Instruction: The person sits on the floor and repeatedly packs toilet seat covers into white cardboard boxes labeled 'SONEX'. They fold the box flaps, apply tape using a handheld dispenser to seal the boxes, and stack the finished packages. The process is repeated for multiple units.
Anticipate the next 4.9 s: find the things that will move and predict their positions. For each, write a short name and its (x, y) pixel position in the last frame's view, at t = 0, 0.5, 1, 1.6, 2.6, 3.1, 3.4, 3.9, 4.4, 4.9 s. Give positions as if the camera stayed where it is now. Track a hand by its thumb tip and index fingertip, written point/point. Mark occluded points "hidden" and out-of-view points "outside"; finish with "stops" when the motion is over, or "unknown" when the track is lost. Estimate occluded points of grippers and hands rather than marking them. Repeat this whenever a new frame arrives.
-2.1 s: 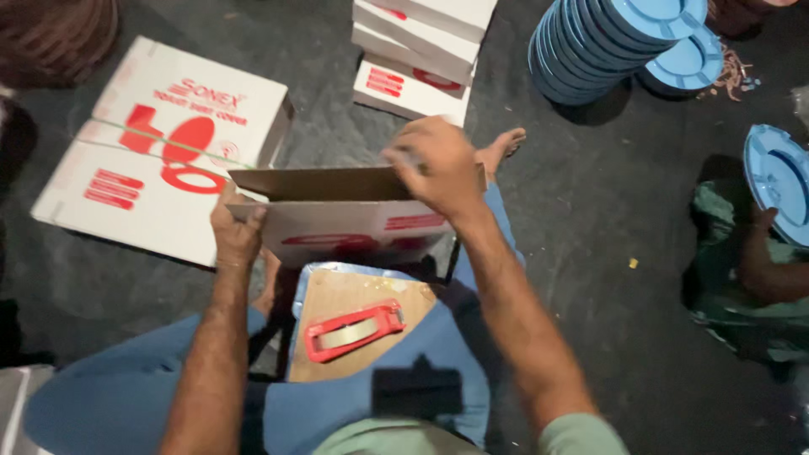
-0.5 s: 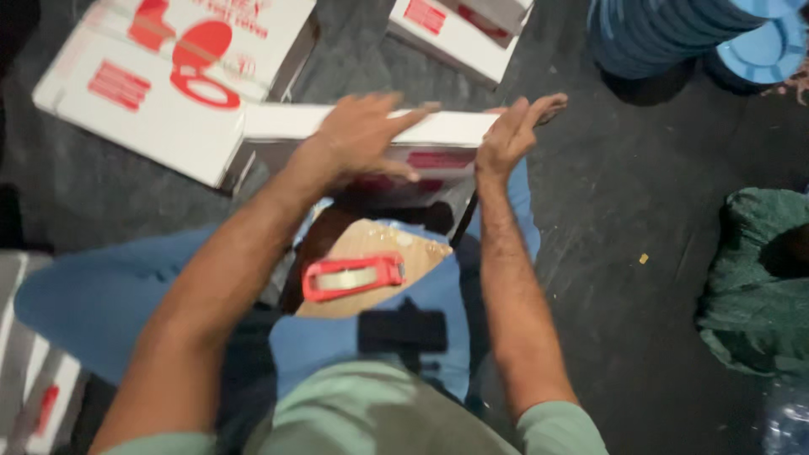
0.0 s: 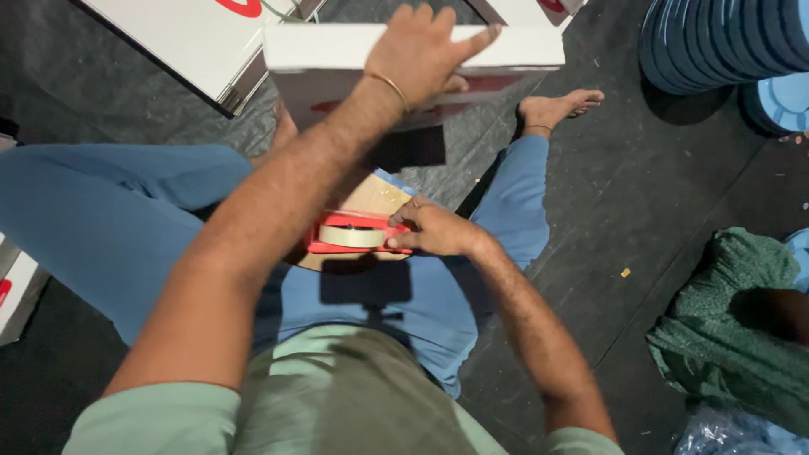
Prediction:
white SONEX cardboard box: (411, 70) (406, 74) (414, 76) (426, 61) (433, 73) (432, 64) (443, 75) (537, 41) outside outside
blue stool with wooden top: (360, 217) (360, 217) (360, 217) (360, 217) (360, 217) (360, 217) (360, 217) (360, 217) (360, 217) (346, 227)
left hand: (463, 87)/(498, 26) (467, 89)/(506, 28) (484, 93)/(524, 22) (447, 86)/(466, 2) (398, 106)/(391, 54) (414, 107)/(403, 53) (414, 64)/(400, 67) (208, 87)/(204, 74) (252, 126)/(247, 116) (246, 115)/(228, 99)
right hand: (390, 244)/(391, 227) (426, 239)/(436, 242) (503, 77)/(497, 92) (421, 197)/(422, 195) (436, 147)/(440, 149) (408, 91)/(416, 108) (410, 118)/(439, 87) (572, 106)/(631, 58) (540, 101)/(539, 91) (437, 203)/(448, 212)

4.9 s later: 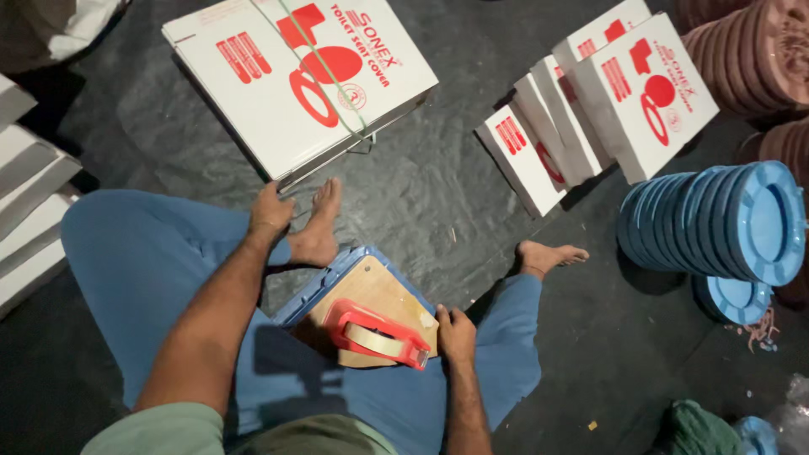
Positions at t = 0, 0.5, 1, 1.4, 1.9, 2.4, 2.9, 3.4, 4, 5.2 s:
bundle of flat SONEX cartons: (303, 76) (303, 76) (303, 76) (332, 65) (311, 59) (347, 37) (375, 90) (410, 65) stops
green tying strap: (322, 63) (322, 63) (322, 63) (361, 68) (302, 64) (348, 46) (343, 76) (341, 76) (339, 70) (345, 91)
blue stool with wooden top: (360, 313) (366, 304) (388, 288) (401, 276) (400, 280) (383, 289) (376, 301) (399, 290) (403, 292) (405, 287)
left hand: (293, 198)/(280, 181) (341, 185)/(341, 176) (370, 160)/(377, 143) (360, 163)/(371, 146) (367, 154)/(361, 150) outside (342, 181)/(340, 167) (354, 162)/(354, 156) (357, 151)/(350, 150) (354, 155)/(356, 152)
right hand: (442, 307)/(448, 318) (448, 296)/(448, 308) (449, 296)/(447, 306) (454, 295)/(454, 305) (449, 290)/(450, 299) (445, 287)/(445, 293) (450, 299)/(449, 305) (455, 295)/(457, 300) (460, 297)/(460, 305) (463, 296)/(462, 301)

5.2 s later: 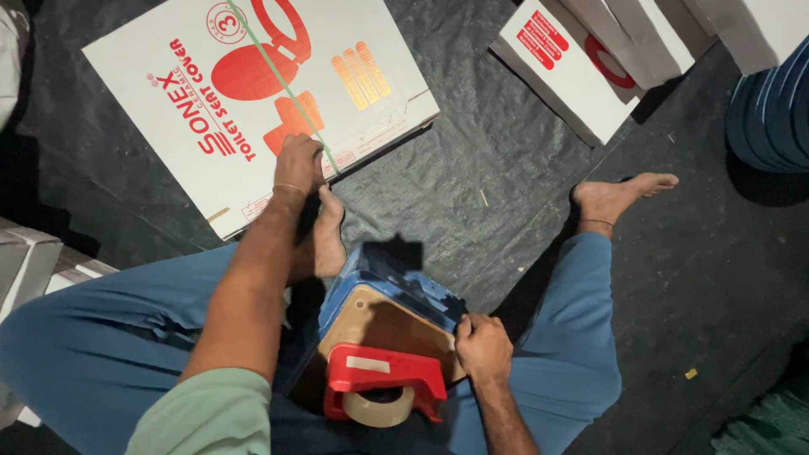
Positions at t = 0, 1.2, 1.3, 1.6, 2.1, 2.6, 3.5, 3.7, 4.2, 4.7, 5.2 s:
white SONEX cardboard box: (265, 95) (265, 95) (265, 95) (265, 95) (265, 95) (282, 59) (484, 439) outside (529, 429) (542, 353) (423, 370)
green tying strap: (281, 82) (284, 57) (284, 57) (325, 153) outside stops
blue stool with wooden top: (386, 326) (386, 323) (382, 323) (381, 319) (383, 316) (364, 325) (367, 360) (367, 361) (377, 378) stops
left hand: (318, 155)/(320, 150) (313, 160)/(321, 147) (311, 160)/(319, 145) (292, 162)/(288, 162) (305, 175)/(272, 135) (267, 174)/(224, 177) (287, 239)/(326, 218) (264, 277)/(306, 248) (238, 290)/(270, 269) (391, 266)/(379, 225) (482, 283)/(530, 283)
right hand: (464, 317)/(465, 320) (459, 314)/(462, 321) (459, 314)/(462, 321) (458, 312)/(462, 317) (456, 303)/(459, 306) (450, 297)/(454, 298) (440, 267)/(444, 266) (451, 261)/(454, 259) (673, 380)/(632, 308) (653, 380)/(677, 355) (534, 283)/(523, 262)

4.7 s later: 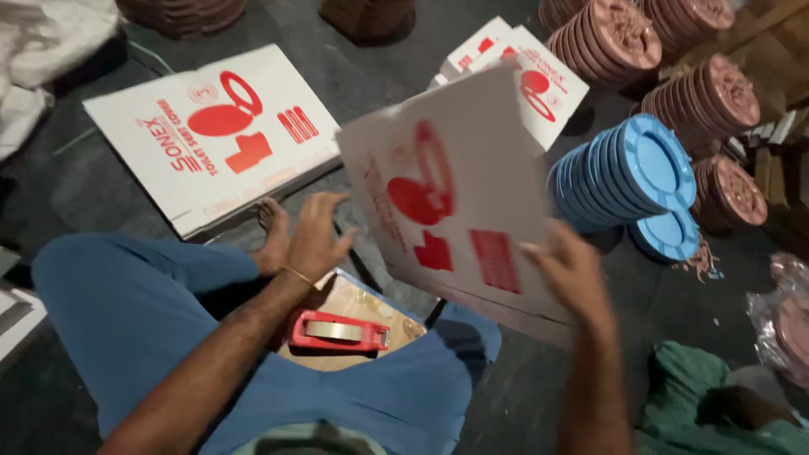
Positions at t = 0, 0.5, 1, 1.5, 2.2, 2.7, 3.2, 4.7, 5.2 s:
white SONEX cardboard box: (449, 202) (387, 215) (401, 204) (403, 207) (383, 207) (403, 197) (403, 199) (387, 200) (385, 203)
left hand: (354, 235)/(343, 201) (415, 218)/(441, 199) (385, 292)/(388, 285) (433, 241)/(431, 233) (331, 152)/(301, 141) (319, 176)/(308, 154) (314, 156)/(309, 148) (424, 214)/(445, 175) unknown
right hand: (528, 249)/(537, 237) (450, 225)/(442, 225) (461, 205)/(466, 205) (458, 211)/(469, 212) (415, 194)/(434, 198) (477, 200)/(492, 193) (479, 225)/(528, 219) (377, 361)/(373, 334) (399, 350)/(409, 350)

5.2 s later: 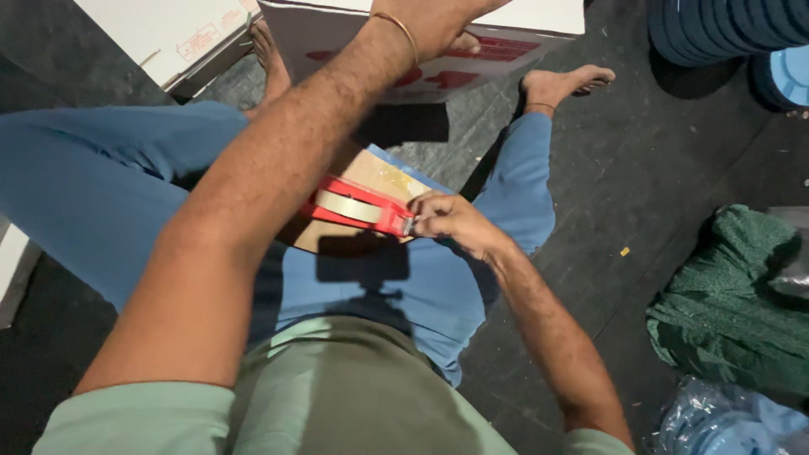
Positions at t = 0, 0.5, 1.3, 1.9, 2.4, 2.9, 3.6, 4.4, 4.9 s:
white SONEX cardboard box: (424, 38) (418, 43) (414, 38) outside (404, 10) (446, 4) (455, 37) outside outside
red tape dispenser: (358, 209) (358, 209) (358, 209) (355, 198) (339, 218) stops
blue stool with wooden top: (364, 202) (364, 202) (364, 202) (364, 202) (364, 202) (364, 202) (364, 202) (364, 202) (337, 228)
right hand: (420, 231)/(431, 232) (429, 221)/(426, 226) (482, 70)/(486, 93) (390, 233)/(395, 196) (427, 220)/(439, 223) (435, 96)/(436, 99) (426, 70)/(441, 20) outside (449, 207)/(453, 211)

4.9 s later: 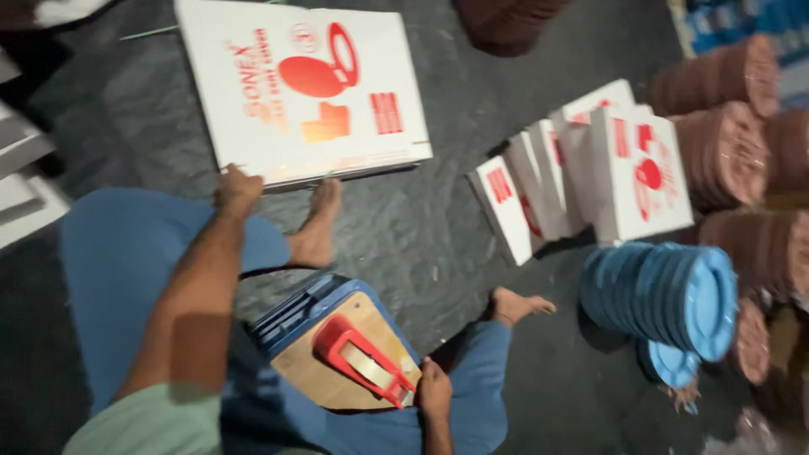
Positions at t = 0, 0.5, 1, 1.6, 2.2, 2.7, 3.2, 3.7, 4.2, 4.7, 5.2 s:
white SONEX cardboard box: (310, 91) (307, 93) (310, 88) (347, 66) (515, 232) (464, 265) (448, 260) (450, 233) (455, 245) (465, 230) (456, 232)
blue stool with wooden top: (339, 348) (336, 354) (330, 353) (337, 346) (371, 328) stops
left hand: (256, 180)/(232, 166) (253, 184)/(236, 172) (260, 184)/(254, 167) (389, 125)/(400, 120) (364, 126)/(340, 109) (483, 287)/(525, 257) (462, 290)/(479, 294) (477, 299)/(489, 301) (420, 171)/(415, 138) (420, 163)/(412, 138) (412, 151)/(404, 113)
right hand: (427, 355)/(427, 360) (426, 357)/(424, 362) (417, 357)/(415, 361) (416, 340)/(421, 339) (591, 339)/(610, 321) (503, 287)/(492, 281) (508, 284)/(515, 288) (486, 245)/(502, 251) (503, 234)/(518, 246) (543, 286)/(580, 290) (530, 274)/(561, 276)

